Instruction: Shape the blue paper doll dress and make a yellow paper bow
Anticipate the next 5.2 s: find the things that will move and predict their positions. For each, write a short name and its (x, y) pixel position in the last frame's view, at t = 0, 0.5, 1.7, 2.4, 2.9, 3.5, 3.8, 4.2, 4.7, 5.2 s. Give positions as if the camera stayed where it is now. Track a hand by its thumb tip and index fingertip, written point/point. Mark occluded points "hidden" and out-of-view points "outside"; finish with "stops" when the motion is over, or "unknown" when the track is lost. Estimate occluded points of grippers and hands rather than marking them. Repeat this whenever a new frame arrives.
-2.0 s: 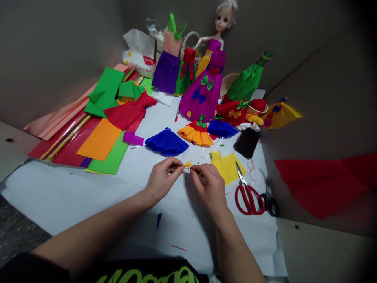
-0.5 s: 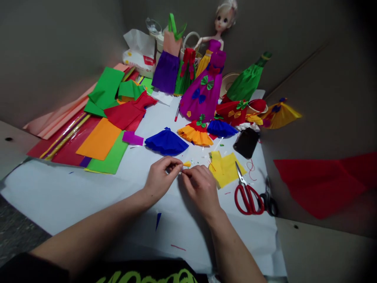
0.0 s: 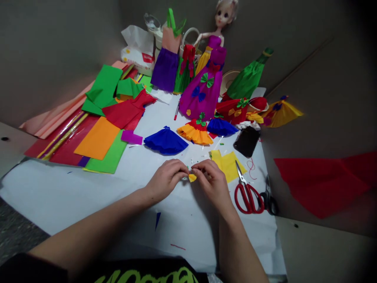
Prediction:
small yellow paper bow: (192, 178) (179, 167) (184, 170) (185, 168) (186, 169) (188, 168) (187, 169) (187, 174) stops
left hand: (186, 172)/(187, 176) (180, 166)/(181, 168) (186, 170)/(184, 170) (188, 168)/(186, 170) (189, 170)/(186, 171) (186, 167)/(181, 162) (190, 173)/(188, 168) (190, 173)/(188, 170) (187, 173)/(188, 172) (186, 172)/(187, 173)
right hand: (195, 169)/(192, 171) (185, 174)/(183, 176) (190, 171)/(187, 173) (190, 171)/(185, 168) (192, 170)/(189, 172) (192, 170)/(191, 175) (190, 172)/(188, 175) stops

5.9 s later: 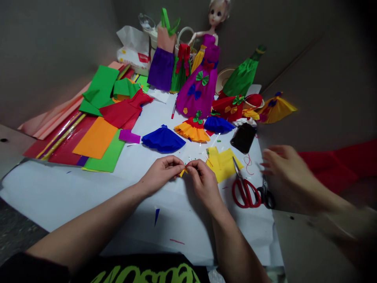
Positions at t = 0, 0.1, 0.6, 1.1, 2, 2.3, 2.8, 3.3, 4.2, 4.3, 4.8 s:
small yellow paper bow: (183, 172) (182, 171) (182, 171) (182, 170) (182, 169) (182, 168) (182, 171) (182, 177) (182, 188) (183, 189) (182, 186)
left hand: (186, 167)/(183, 169) (186, 166)/(183, 168) (182, 167)/(182, 169) (183, 163)/(178, 161) (183, 164)/(177, 159) (182, 165)/(176, 158) (184, 165)/(178, 161) (187, 170)/(182, 168) (189, 185)/(186, 186) (190, 185)/(187, 187) (188, 181)/(186, 183)
right hand: (189, 167)/(187, 170) (189, 167)/(187, 170) (186, 167)/(185, 171) (187, 167)/(185, 170) (189, 166)/(189, 169) (189, 166)/(190, 169) (189, 166)/(188, 169) (188, 169)/(190, 174) (182, 174)/(188, 180) (185, 170)/(189, 177) (185, 175)/(184, 170)

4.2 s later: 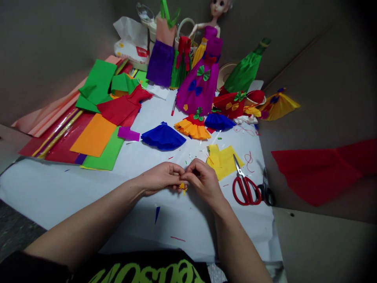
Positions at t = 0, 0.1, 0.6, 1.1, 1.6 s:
left hand: (190, 183)/(187, 184) (191, 183)/(188, 185) (189, 179)/(187, 181) (190, 175)/(185, 171) (190, 177)/(186, 173)
right hand: (183, 171)/(189, 178) (186, 168)/(190, 175) (185, 173)/(184, 168) (190, 166)/(192, 170) (192, 167)/(194, 170)

